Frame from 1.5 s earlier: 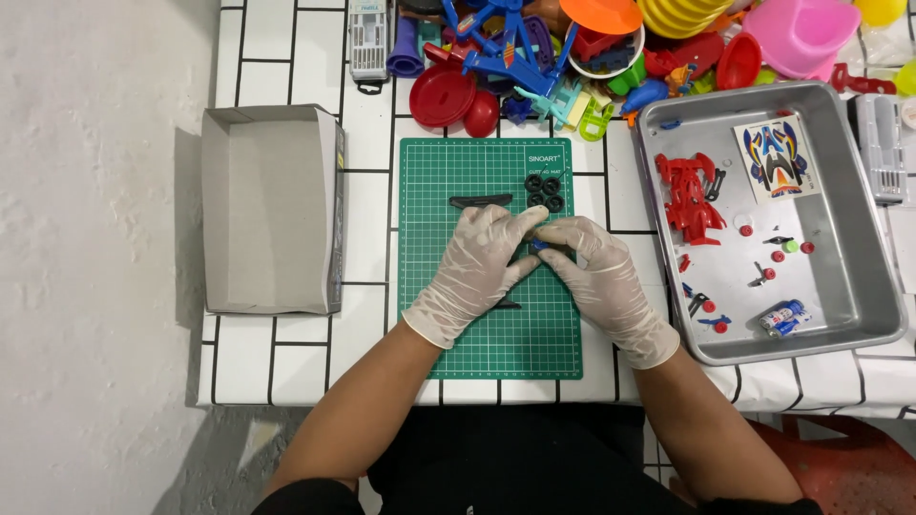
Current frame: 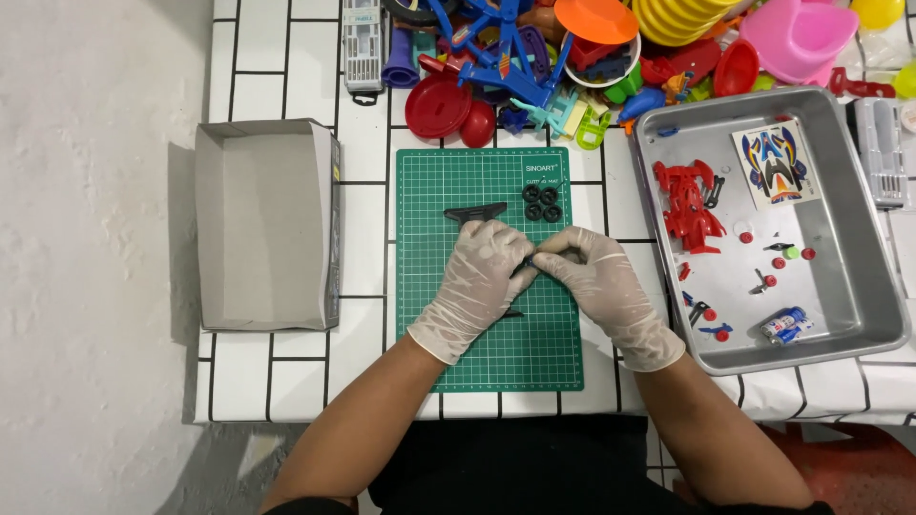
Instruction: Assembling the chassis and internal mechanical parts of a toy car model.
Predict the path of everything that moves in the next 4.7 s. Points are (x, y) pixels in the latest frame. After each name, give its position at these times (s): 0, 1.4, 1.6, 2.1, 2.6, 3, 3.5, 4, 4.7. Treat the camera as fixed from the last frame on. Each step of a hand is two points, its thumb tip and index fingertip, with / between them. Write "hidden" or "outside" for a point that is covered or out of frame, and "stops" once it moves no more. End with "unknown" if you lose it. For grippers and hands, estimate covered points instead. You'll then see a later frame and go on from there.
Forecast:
small silver motor with blue end cap: (530, 259) (491, 203) (495, 213) (491, 216) (490, 222) (493, 227) (493, 226) stops
left hand: (537, 266)/(526, 258) (508, 205)/(506, 196) (504, 215)/(512, 209) (495, 219)/(501, 215) (506, 231)/(503, 219) (509, 243)/(504, 224) (508, 241)/(501, 226) (500, 236)/(495, 227) (500, 238)/(495, 231)
right hand: (523, 254)/(529, 246) (493, 228)/(505, 207) (495, 229)/(509, 209) (493, 229)/(501, 216) (494, 243)/(500, 226) (501, 245)/(499, 241) (498, 247)/(502, 233) (502, 243)/(498, 233) (522, 243)/(504, 221)

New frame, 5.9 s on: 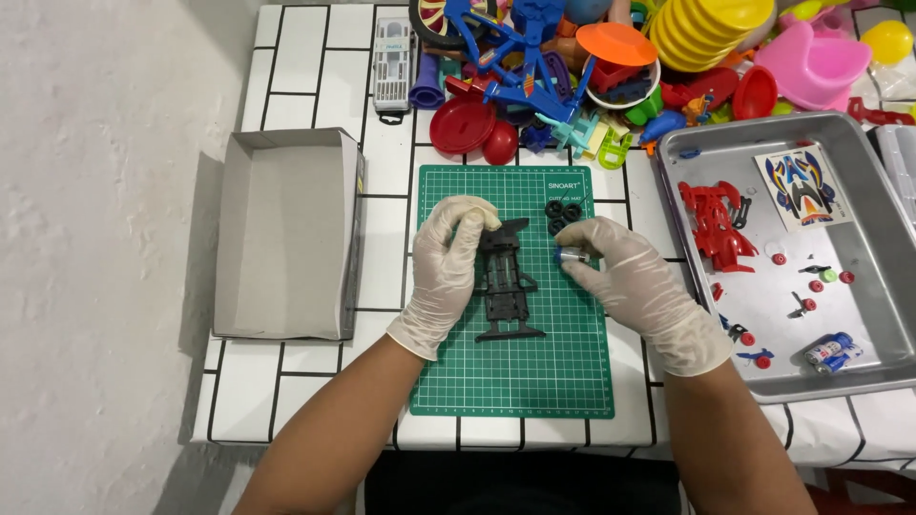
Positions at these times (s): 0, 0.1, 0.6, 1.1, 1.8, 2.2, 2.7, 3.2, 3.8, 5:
small metal contact strip: hidden hidden hidden hidden hidden hidden hidden hidden (766, 275) (530, 241)
left hand: (481, 208)/(495, 220) (477, 207)/(495, 218) (461, 204)/(475, 161) (468, 206)/(480, 164) (437, 225)/(438, 144) (461, 274)/(451, 149) (430, 233)/(447, 258) (441, 209)/(471, 211) (498, 238)/(510, 228) (525, 248)/(526, 241)
right hand: (568, 268)/(562, 240) (567, 266)/(559, 244) (572, 269)/(563, 246) (545, 283)/(540, 270) (528, 282)/(540, 270) (562, 276)/(588, 302) (831, 290)/(867, 346) (807, 322)/(791, 304) (776, 293)/(781, 268) (529, 253)/(533, 240)

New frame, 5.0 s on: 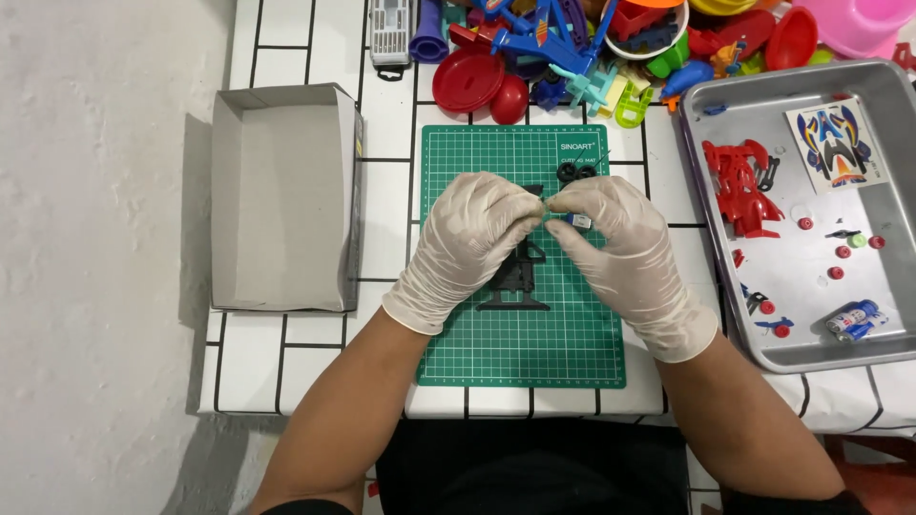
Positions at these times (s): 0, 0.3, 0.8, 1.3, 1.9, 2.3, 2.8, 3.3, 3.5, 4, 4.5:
small metal contact strip: (545, 207) (543, 215) (518, 261) (519, 262) (519, 263) (519, 264) (517, 271) stops
left hand: (541, 215)/(542, 208) (530, 211)/(545, 188) (498, 194)/(484, 175) (497, 197)/(483, 189) (498, 198)/(486, 190) (497, 199)/(486, 190) (499, 198)/(486, 190) (500, 199)/(486, 189) stops
right hand: (544, 220)/(549, 206) (548, 219)/(550, 216) (519, 263)/(524, 261) (516, 263)/(525, 263) (520, 273)/(521, 274) (523, 262)/(518, 260) (520, 269)/(514, 257) (517, 277)/(513, 251) (519, 303)/(517, 254) (524, 292)/(513, 252) (528, 302)/(519, 248)

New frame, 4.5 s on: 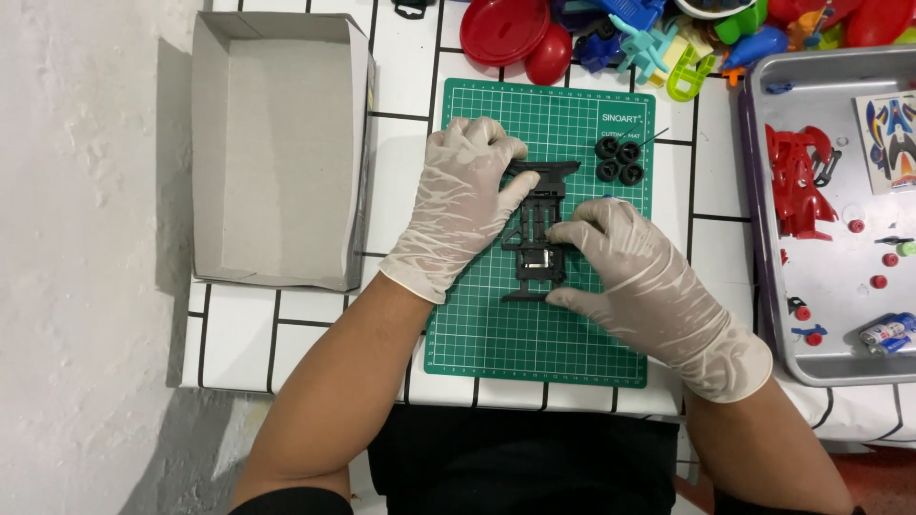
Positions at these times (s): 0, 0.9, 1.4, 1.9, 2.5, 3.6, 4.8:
red toy car body shell: (801, 182) (801, 182) (801, 182) (887, 147) (897, 163) (883, 161) (883, 161)
small metal contact clip: hidden hidden hidden hidden hidden (633, 216) (606, 197)
left hand: (536, 178)/(517, 162) (566, 169)/(554, 92) (565, 165)/(570, 134) (561, 154)/(567, 131) (560, 155)/(564, 136) (628, 244)/(641, 214) (606, 201)/(615, 189)
right hand: (554, 292)/(551, 232) (598, 254)/(600, 250) (805, 251)/(826, 208) (903, 207)/(907, 182) (912, 210)/outside (622, 224)/(623, 216) (600, 198)/(607, 193)

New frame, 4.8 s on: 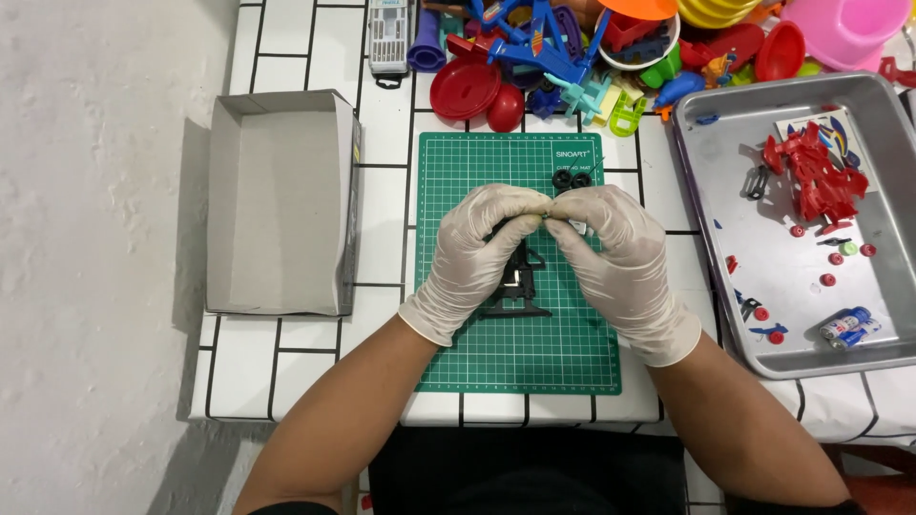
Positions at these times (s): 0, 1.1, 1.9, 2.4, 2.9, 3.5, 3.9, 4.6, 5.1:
small metal contact clip: (547, 213) (508, 271) (506, 271) (504, 272) (499, 271) (497, 268) (495, 279) stops
left hand: (545, 216)/(551, 205) (509, 193)/(507, 170) (509, 206)/(512, 180) (508, 206)/(509, 182) (507, 205)/(510, 182) (508, 206)/(511, 183) (507, 205)/(510, 182) (508, 204)/(510, 183) (511, 198)/(511, 179)
right hand: (545, 216)/(548, 210) (514, 265)/(522, 268) (509, 271)/(522, 269) (510, 270)/(514, 270) (509, 274)/(511, 264) (505, 271)/(508, 263) (529, 272)/(513, 275) (529, 277)/(517, 276) (555, 244)/(526, 244)

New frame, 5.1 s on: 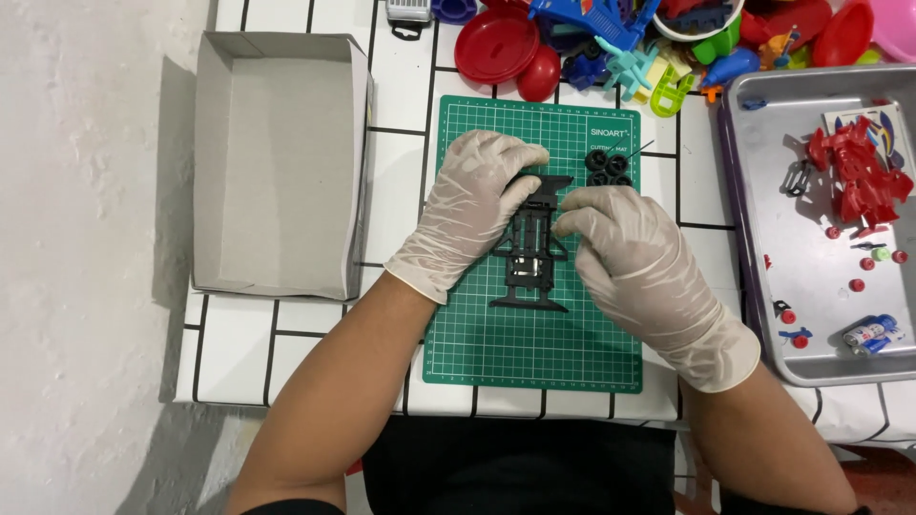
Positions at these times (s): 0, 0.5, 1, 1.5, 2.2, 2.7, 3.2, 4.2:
left hand: (543, 180)/(545, 159) (533, 161)/(530, 157) (531, 165)/(533, 157) (535, 166)/(535, 156) (537, 180)/(535, 160) (530, 170)/(532, 154) (532, 182)/(537, 158) (532, 198)/(539, 165)
right hand: (592, 237)/(560, 235) (578, 228)/(587, 261) (545, 264)/(533, 255) (545, 265)/(533, 256) (543, 260)/(531, 254) (589, 231)/(562, 237) (581, 240)/(566, 235) (554, 255)/(539, 253)

